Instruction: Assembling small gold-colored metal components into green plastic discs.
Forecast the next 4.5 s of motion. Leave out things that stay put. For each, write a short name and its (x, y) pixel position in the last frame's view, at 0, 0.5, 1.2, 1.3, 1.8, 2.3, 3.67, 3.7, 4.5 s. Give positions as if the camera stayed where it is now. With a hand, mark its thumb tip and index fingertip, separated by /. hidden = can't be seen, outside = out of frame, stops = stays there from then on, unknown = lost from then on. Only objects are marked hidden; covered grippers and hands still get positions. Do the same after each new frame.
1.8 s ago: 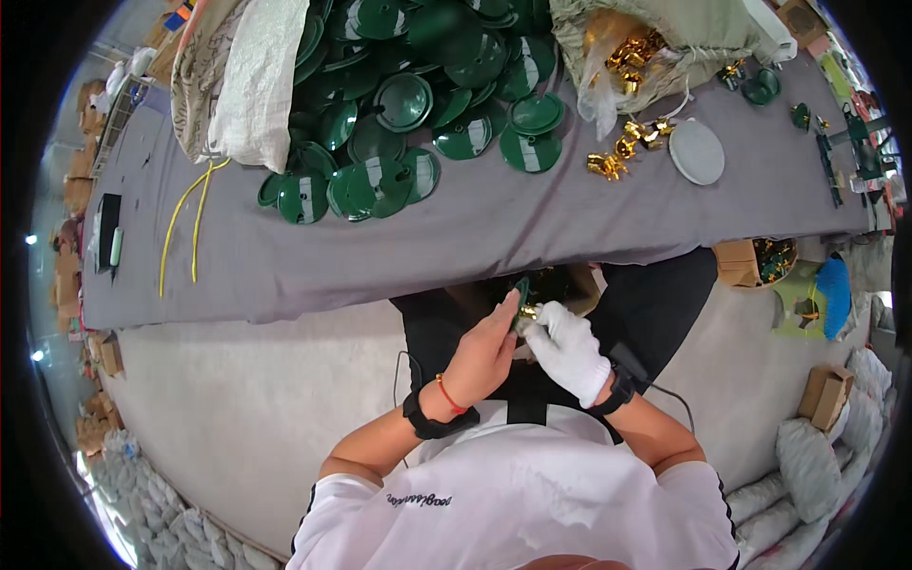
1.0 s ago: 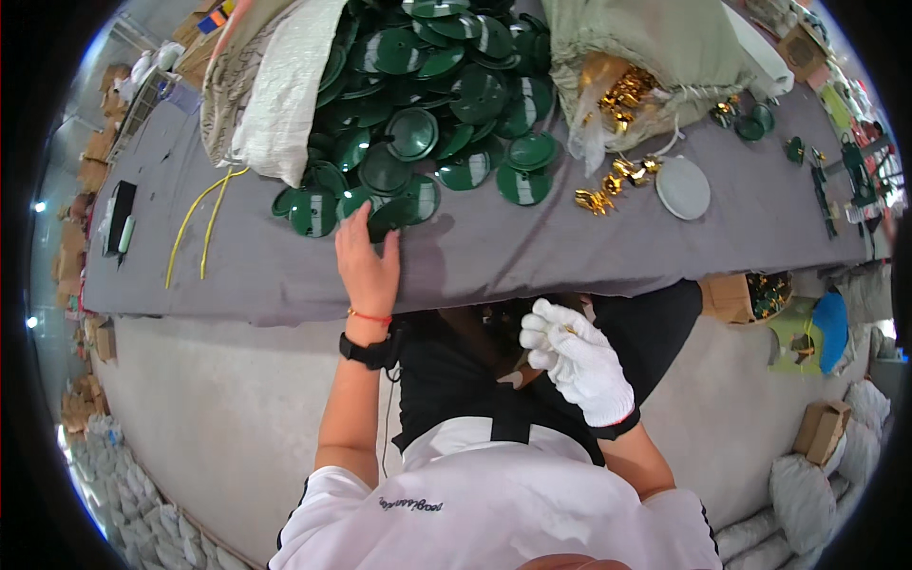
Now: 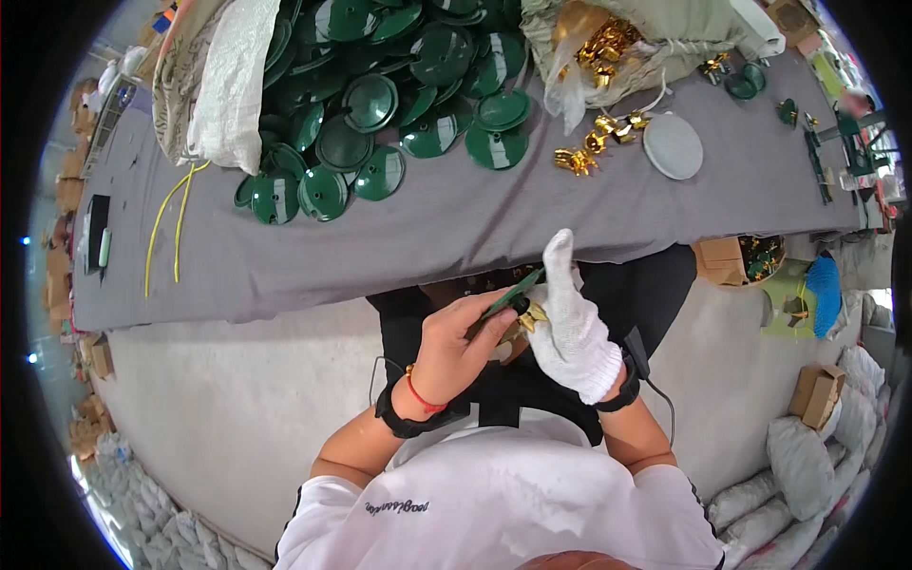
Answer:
green plastic disc: (510, 296) (523, 310) hidden hidden hidden hidden hidden hidden hidden
green plastic disc: (274, 198) (274, 198) (274, 198) (274, 198) (274, 198) (273, 224) (485, 304) (484, 305) (477, 316)
handful of gold metal components: (616, 128) (616, 128) (616, 128) (603, 136) (538, 177) (556, 175) (508, 317) (515, 323) (544, 329)
left hand: (508, 318)/(508, 293) (508, 338)/(517, 310) (490, 346)/(493, 318) (473, 334)/(483, 305) (315, 199)/(268, 193) (286, 223)/(257, 217) (485, 331)/(485, 281) (484, 333)/(483, 284) (469, 324)/(474, 308)
right hand: (536, 321)/(563, 239) (530, 330)/(527, 268) (604, 135)/(641, 114) (588, 118)/(633, 101) (524, 181)/(556, 128) (538, 191)/(575, 148) (498, 328)/(501, 295) (496, 332)/(499, 299) (549, 291)/(520, 298)

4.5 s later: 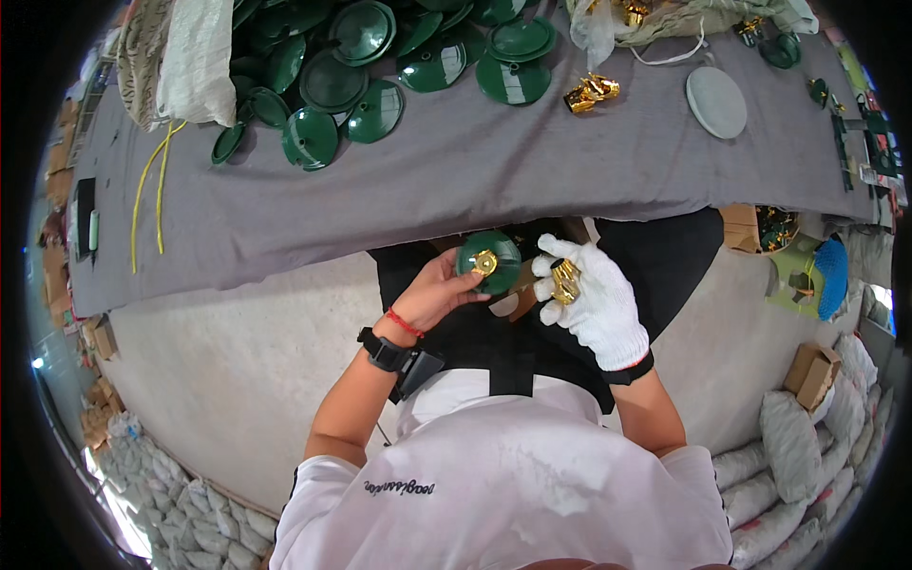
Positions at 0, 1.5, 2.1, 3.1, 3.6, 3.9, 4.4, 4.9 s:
green plastic disc: (489, 262) (519, 282) hidden hidden hidden hidden hidden hidden
green plastic disc: (311, 138) (311, 138) (311, 138) (509, 265) (511, 259) hidden hidden hidden
green plastic disc: (523, 38) (523, 38) (523, 38) (523, 38) (523, 38) (523, 38) (517, 28) (509, 128)
handful of gold metal components: (566, 281) hidden hidden (540, 274) hidden hidden hidden hidden
small gold metal component: (486, 262) (506, 277) hidden hidden hidden hidden hidden hidden
small gold metal component: hidden hidden hidden hidden hidden hidden (572, 103) (544, 148)
left hand: (478, 269)/(484, 250) (502, 291)/(513, 265) (338, 167)/(315, 139) (513, 294)/(499, 235) (508, 298)/(500, 244) (504, 237)/(502, 179) (513, 45)/(504, 31) (504, 163)/(493, 128)
right hand: (573, 236)/(538, 242) (528, 272)/(518, 301) (533, 241)/(518, 237) (524, 290)/(539, 274) (514, 275)/(523, 296) (563, 232)/(550, 214) (583, 117)/(579, 69) (544, 167)/(553, 113)

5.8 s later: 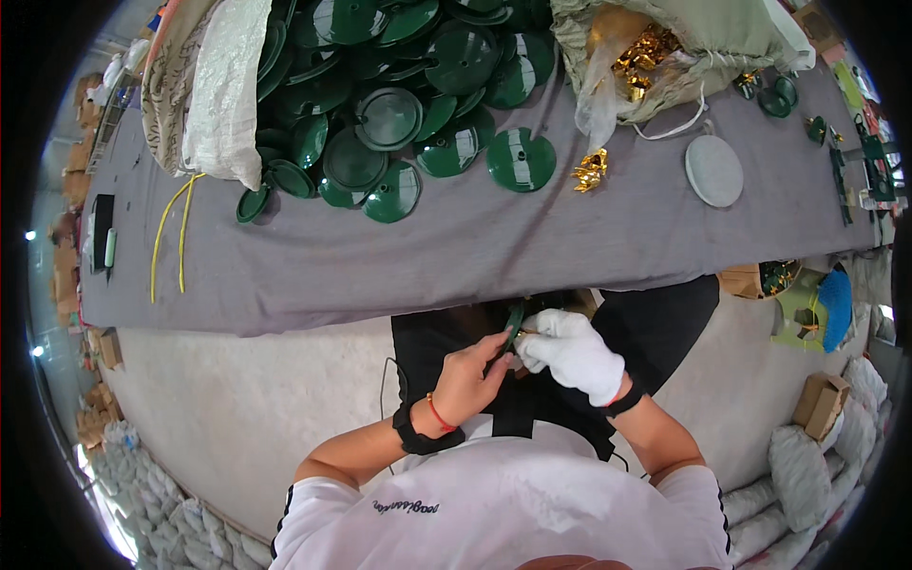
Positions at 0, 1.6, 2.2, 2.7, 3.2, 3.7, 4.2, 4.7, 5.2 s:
stack of green plastic discs: hidden hidden (340, 94) (464, 287) (485, 330) (486, 367) (504, 314) (487, 303) (469, 286)
left hand: (506, 355)/(508, 332) (407, 33)/(415, 4) (348, 94)/(325, 71) (443, 282)/(455, 249) (430, 294)/(495, 279) (432, 308)/(491, 272) (475, 316)/(488, 262) (450, 297)/(484, 244) (449, 291)/(478, 232)
right hand: (524, 341)/(522, 341) (539, 324)/(531, 301) (549, 311)/(540, 287) (515, 259)/(520, 199) (488, 352)/(489, 323) (494, 424)/(479, 411) (482, 366)/(497, 312) (504, 311)/(529, 242) (573, 167)/(622, 158)

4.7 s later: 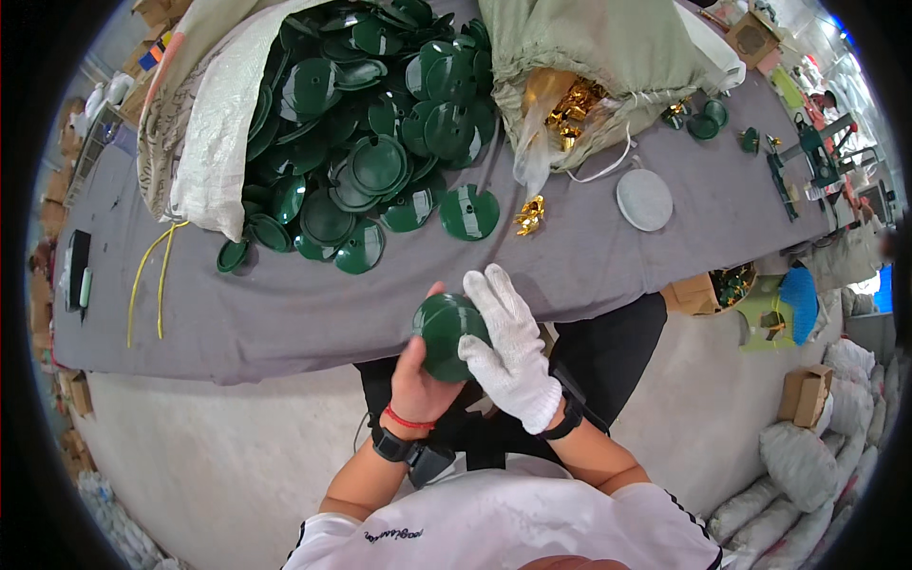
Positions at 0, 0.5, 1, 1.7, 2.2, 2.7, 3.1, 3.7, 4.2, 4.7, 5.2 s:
stack of green plastic discs: (449, 336) (432, 323) (433, 334) (458, 380) (433, 363) (465, 399) (461, 398) (465, 376) (466, 375) (450, 387) (440, 389)
handful of gold metal components: (530, 215) (538, 211) (539, 258) hidden hidden (497, 362) (487, 379) (486, 392) (482, 395) (471, 383) hidden
left hand: (416, 331)/(443, 287) (415, 327)/(437, 276) (389, 316)/(429, 275) (470, 368)/(479, 337) (449, 369)/(442, 346) (467, 380)/(485, 372) (477, 395)/(484, 366) (471, 359)/(479, 345) (470, 362)/(479, 353) (438, 352)/(446, 346) (449, 401)/(472, 388)
right hand: (464, 343)/(481, 280) (515, 214)/(557, 200) (527, 269)/(531, 240) (489, 395)/(485, 356) (495, 369)/(488, 388) (495, 367)/(490, 348) (498, 388)/(494, 359) (499, 392)/(498, 376) (491, 393)/(498, 386) (496, 375)/(493, 394) (560, 106)/(565, 99)

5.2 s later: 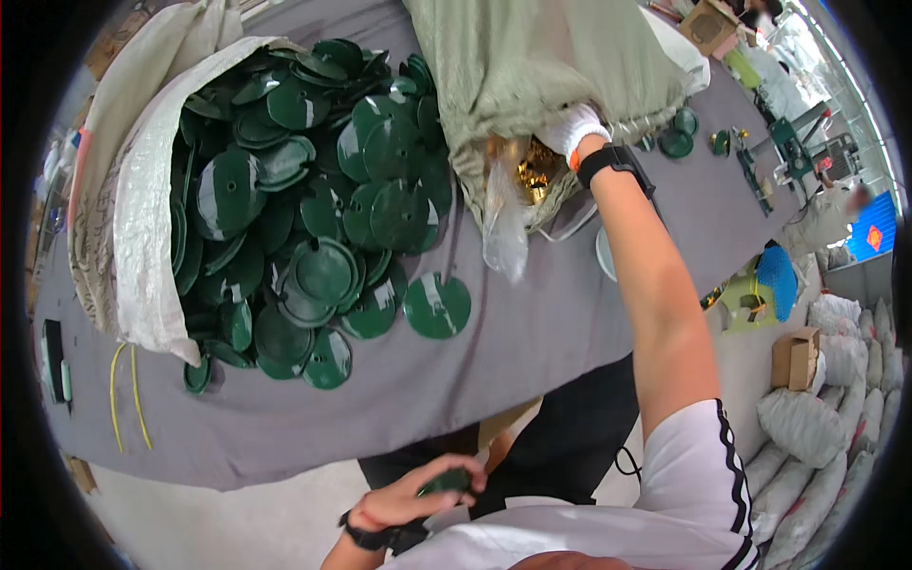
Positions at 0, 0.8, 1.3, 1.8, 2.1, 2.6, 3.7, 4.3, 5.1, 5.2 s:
stack of green plastic discs: (447, 484) (347, 392) (354, 382) (352, 373) (357, 371) (355, 374) (467, 499) (486, 497) (454, 465) (450, 460)
handful of gold metal components: hidden hidden hidden (534, 178) (550, 218) (607, 247) (509, 483) (515, 504) (525, 467) (510, 458)
left hand: (460, 499)/(478, 474) (307, 383)/(360, 361) (317, 358)/(361, 343) (318, 346)/(361, 330) (324, 345)/(364, 327) (322, 347)/(364, 329) (425, 506)/(474, 450) (452, 481)/(503, 453) (411, 408)/(433, 410) (444, 427)/(466, 423)
right hand: (538, 135)/(542, 123) (579, 114)/(576, 102) (526, 127)/(536, 114) (515, 184)/(544, 154) (527, 235)/(550, 192) (574, 238)/(609, 204) (480, 496)/(492, 468) (493, 512)/(501, 488) (510, 451)/(498, 422) (499, 468)/(497, 427)

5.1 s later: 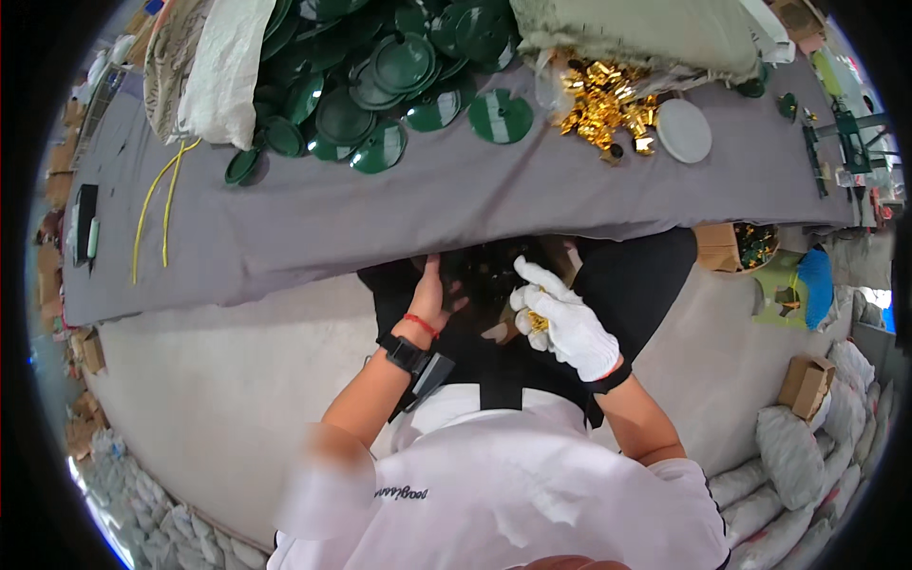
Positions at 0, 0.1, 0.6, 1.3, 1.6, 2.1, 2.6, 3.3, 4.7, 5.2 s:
stack of green plastic discs: (464, 309) (461, 308) (479, 343) (479, 315) (478, 317) (485, 321) hidden hidden hidden hidden
green plastic disc: (345, 117) (345, 117) (345, 117) (345, 117) (345, 117) (345, 117) (340, 121) (453, 265) hidden hidden
green plastic disc: hidden hidden hidden hidden hidden hidden hidden (326, 157) (326, 157) (347, 168)
handful of gold metal components: (537, 322) (524, 304) (498, 318) (499, 336) (503, 330) (502, 335) (523, 290) (485, 285) hidden hidden
left hand: (432, 250)/(454, 264) (463, 264)/(484, 274) (485, 294)/(515, 301) (451, 279)/(514, 281) (446, 279)/(516, 282) (496, 341)/(509, 287) (358, 131)/(317, 127) (439, 247)/(466, 248) (462, 295)/(469, 283) (369, 177)/(342, 143)
right hand: (527, 294)/(519, 269) (512, 310)/(517, 270) (498, 337)/(497, 290) (513, 335)/(508, 313) (512, 336)/(507, 313) (498, 325)/(495, 341) (515, 297)/(501, 277) (484, 306)/(491, 247) (507, 292)/(498, 277) (483, 165)/(491, 115)

